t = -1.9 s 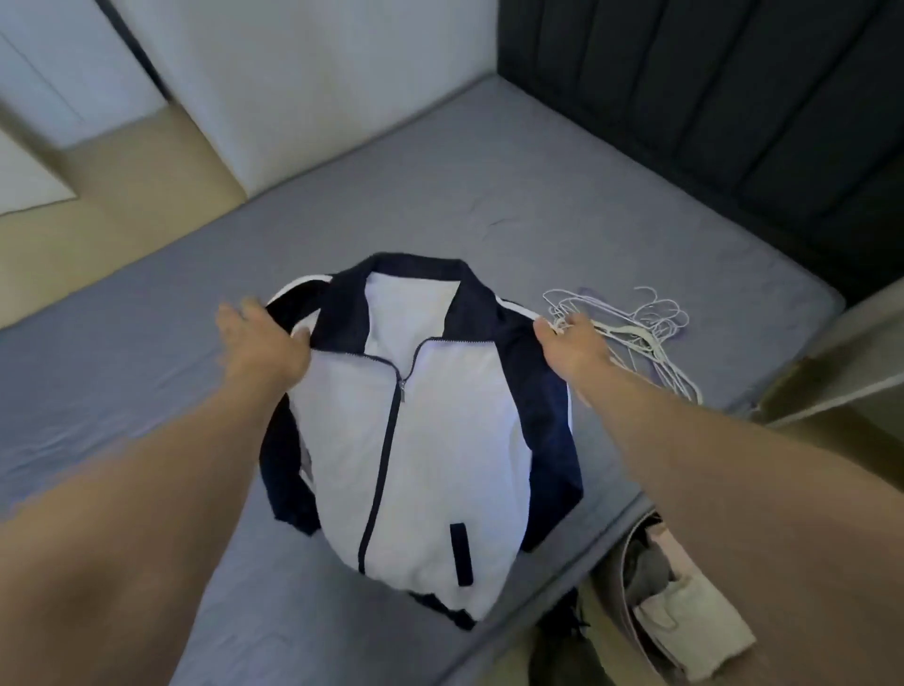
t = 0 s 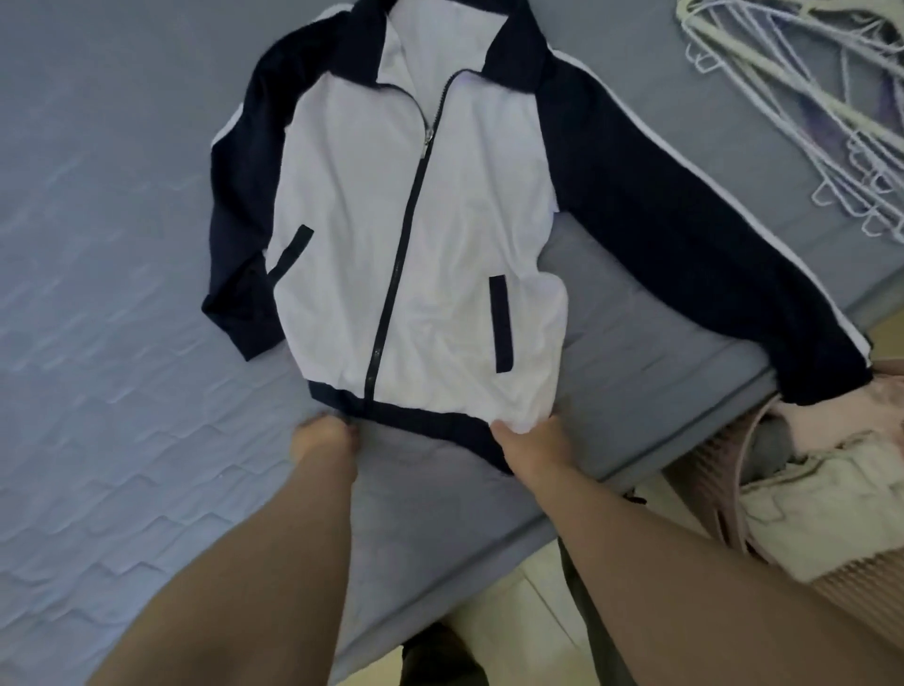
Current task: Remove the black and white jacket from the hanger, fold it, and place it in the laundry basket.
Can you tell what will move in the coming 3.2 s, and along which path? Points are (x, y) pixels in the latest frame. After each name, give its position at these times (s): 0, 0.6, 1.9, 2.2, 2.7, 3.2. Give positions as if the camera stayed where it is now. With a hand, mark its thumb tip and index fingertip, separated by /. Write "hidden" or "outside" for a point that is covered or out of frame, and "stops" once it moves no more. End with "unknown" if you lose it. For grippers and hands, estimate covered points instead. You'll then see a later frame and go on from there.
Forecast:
black and white jacket: (431, 233) (400, 261) (392, 308) (387, 311) (401, 286) (540, 199)
left hand: (338, 422)/(333, 418) (303, 334)/(276, 305) (254, 471)/(273, 431) (238, 436)/(234, 427) (436, 381)/(447, 337) (755, 239)/(773, 223)
right hand: (490, 419)/(521, 428) (522, 464)/(524, 446) (527, 511)/(544, 499) (509, 514)/(544, 507) (596, 452)/(629, 436) (859, 350)/(886, 317)

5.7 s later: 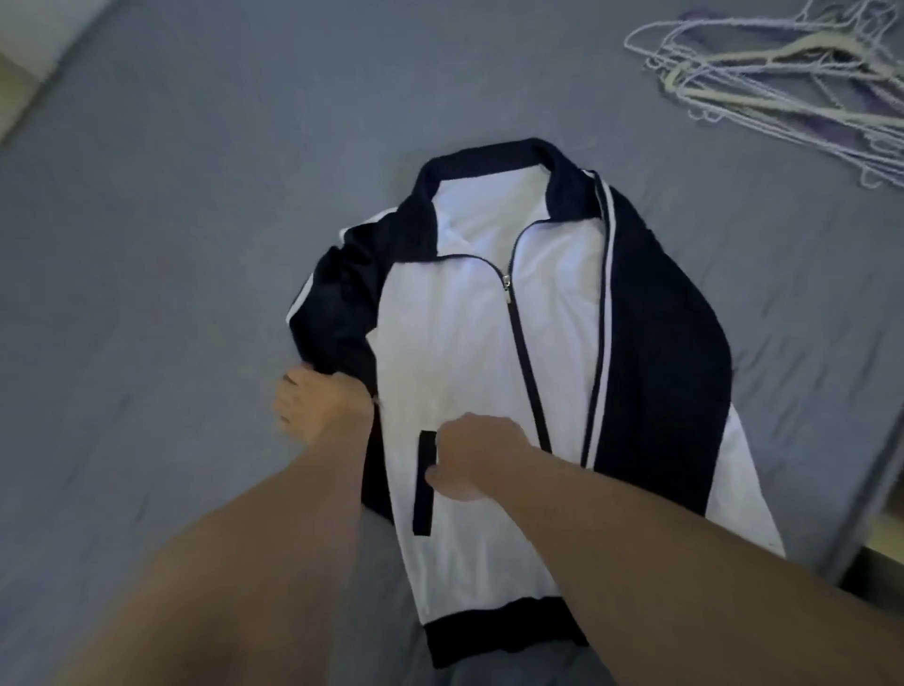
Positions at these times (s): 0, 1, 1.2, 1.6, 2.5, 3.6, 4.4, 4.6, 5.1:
left hand: (328, 381)/(308, 376) (232, 460)/(230, 446) (216, 405)/(230, 430) (182, 357)/(193, 362) (502, 357)/(489, 334) (379, 342)/(374, 326) (344, 370)/(348, 365) (335, 299)/(332, 309) (368, 236)/(362, 246)
right hand: (438, 463)/(457, 469) (234, 519)/(260, 495) (202, 557)/(185, 550) (209, 476)/(198, 489) (523, 511)/(537, 545) (558, 463)/(581, 450) (563, 475)/(568, 461) (560, 481)/(560, 463) (528, 499)/(545, 503)

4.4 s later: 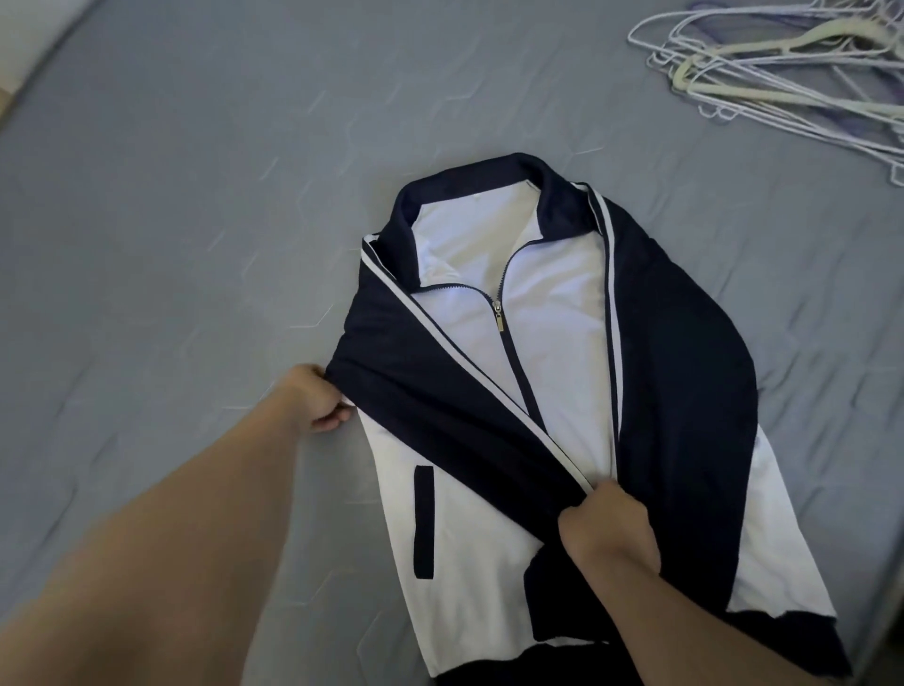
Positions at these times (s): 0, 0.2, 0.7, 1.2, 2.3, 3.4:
black and white jacket: (551, 417) (551, 418) (558, 410) (560, 408) (550, 416) (571, 467)
left hand: (341, 401)/(346, 395) (329, 325)/(326, 335) (361, 256)/(356, 265) (372, 270)/(350, 276) (376, 236)/(361, 233) (414, 504)/(441, 458)
right hand: (584, 513)/(588, 494) (581, 519)/(580, 498) (548, 544)/(566, 545) (561, 591)/(561, 596) (570, 195)/(584, 191) (701, 483)/(701, 464)

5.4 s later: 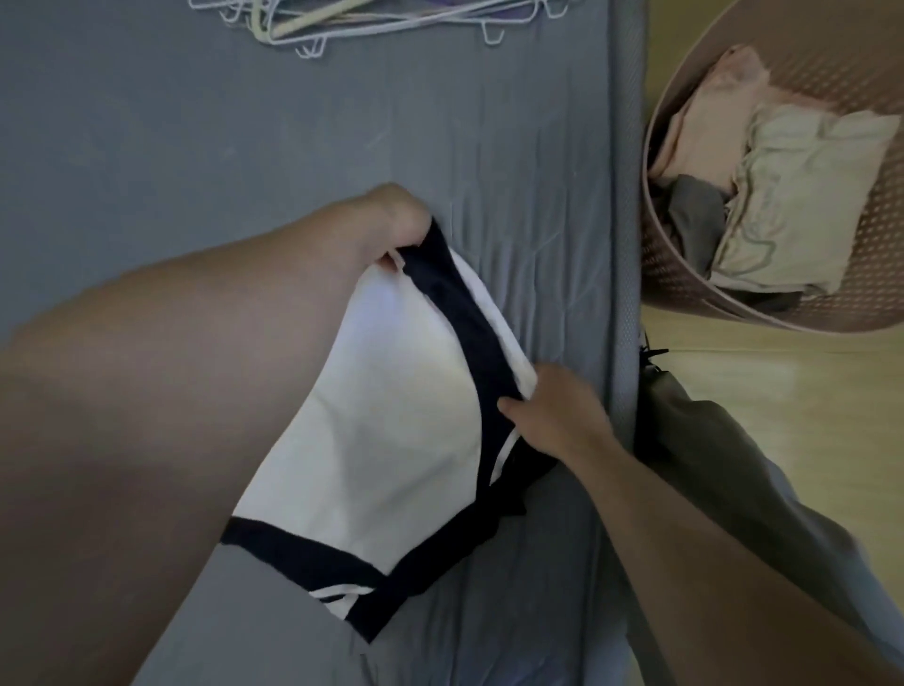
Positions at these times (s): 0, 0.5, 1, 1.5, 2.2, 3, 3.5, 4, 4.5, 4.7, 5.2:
black and white jacket: (403, 431) (433, 399) (316, 440) (381, 410) (415, 364) (449, 384) (428, 397) (417, 397) (363, 434) (341, 444) (326, 457)
left hand: (414, 241)/(417, 247) (430, 211)/(427, 197) (222, 366)/(242, 334) (329, 255)/(319, 241) (517, 474)/(497, 431) (484, 257)/(496, 234) (492, 234)/(536, 212) (446, 262)/(467, 271) (291, 383)/(333, 382) (278, 391)/(308, 406) (265, 479)/(282, 467)
right hand: (498, 397)/(513, 391) (536, 402)/(561, 347) (402, 622)/(383, 517) (511, 423)/(506, 385) (529, 371)/(551, 338) (525, 383)/(563, 331) (453, 400)/(471, 384) (455, 471)/(460, 442) (446, 476)/(440, 374) (417, 577)/(408, 516) (311, 526)/(342, 515)

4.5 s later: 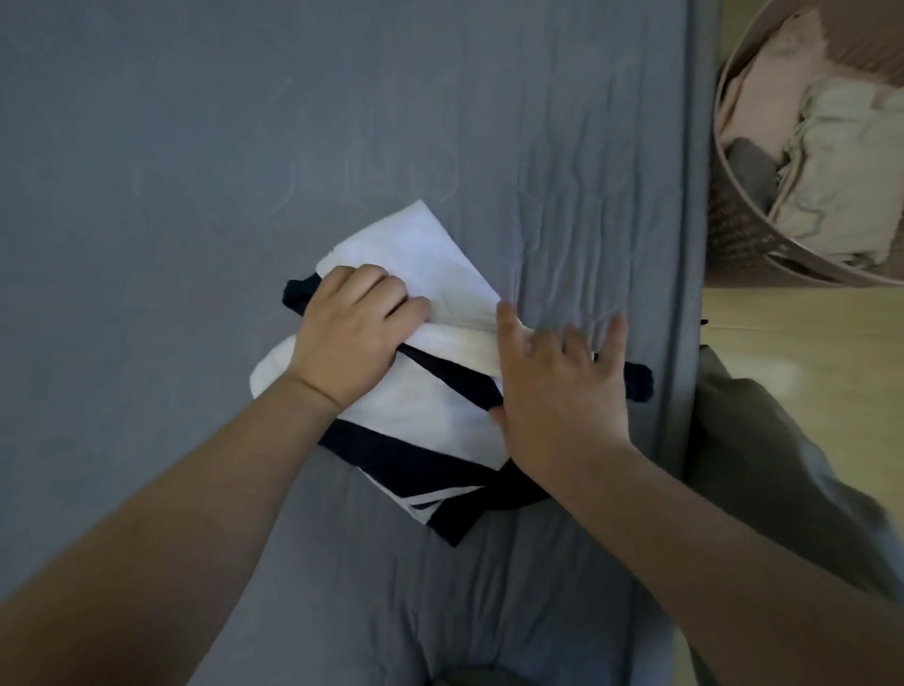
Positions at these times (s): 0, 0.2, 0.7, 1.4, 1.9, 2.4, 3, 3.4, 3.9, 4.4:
black and white jacket: (438, 361) (415, 370) (387, 393) (402, 406) (425, 392) (596, 287) outside outside outside (805, 149)
left hand: (365, 305)/(406, 309) (351, 313)/(379, 333) (316, 418)/(333, 407) (350, 353)/(326, 321) (362, 366)/(342, 353) (456, 265)/(456, 248) (840, 27)/(803, 33) outside outside/(886, 218) (787, 224)/(757, 252)
right hand: (522, 406)/(524, 299) (488, 508)/(480, 447) (374, 458)/(400, 453) (474, 435)/(504, 401) (519, 435)/(520, 411) (787, 255)/(824, 239) outside outside outside (862, 18)/outside

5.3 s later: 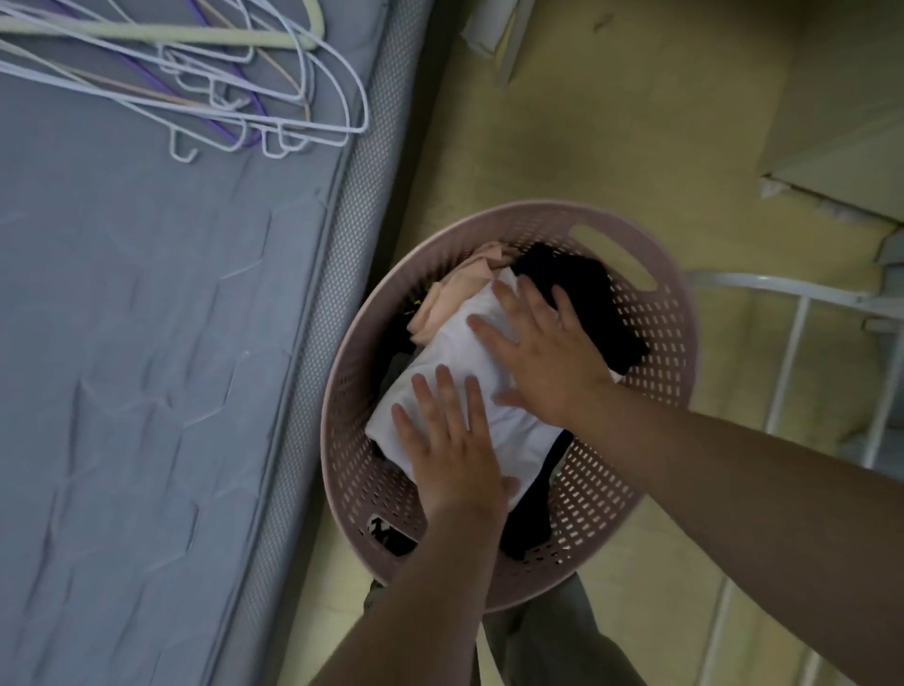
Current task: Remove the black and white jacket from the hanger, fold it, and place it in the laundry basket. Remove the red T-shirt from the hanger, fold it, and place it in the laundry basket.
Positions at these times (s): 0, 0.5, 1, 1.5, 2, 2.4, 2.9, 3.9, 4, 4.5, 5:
black and white jacket: (487, 389) (484, 377) (492, 401) (513, 448) stops
left hand: (520, 466)/(467, 373) (508, 471)/(455, 382) (500, 462)/(451, 389) unknown
right hand: (494, 392)/(476, 309) (521, 401)/(481, 319) (510, 392)/(493, 321) unknown

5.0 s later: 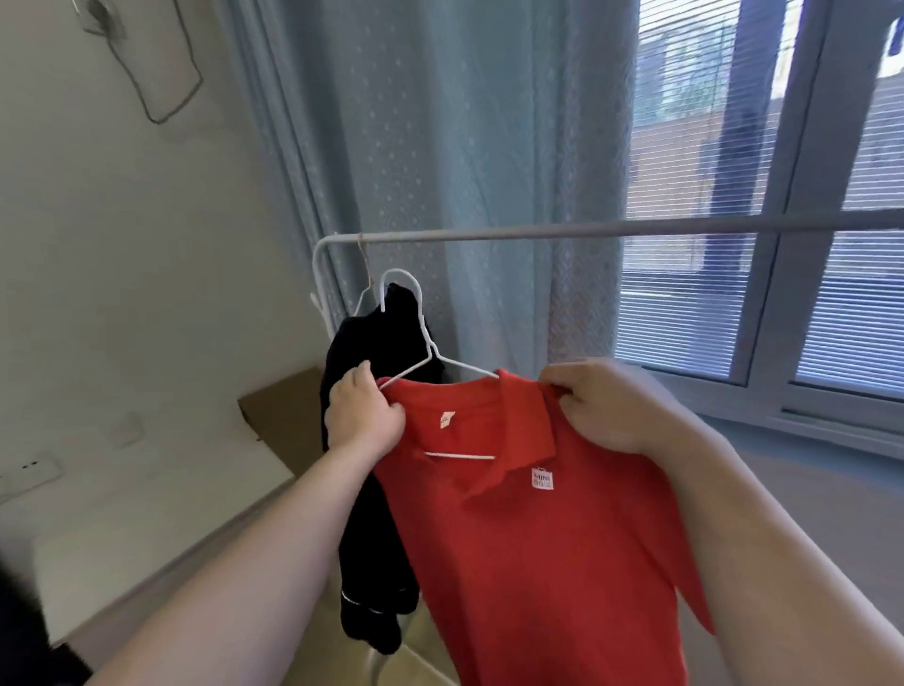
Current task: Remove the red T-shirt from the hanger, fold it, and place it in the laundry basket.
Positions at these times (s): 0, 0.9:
red collared T-shirt: (537, 537) (283, 657)
white wire hanger: (434, 361) (187, 521)
left hand: (389, 403)/(367, 367) (185, 492)/(182, 540)
right hand: (567, 399)/(554, 394) (271, 568)/(266, 521)

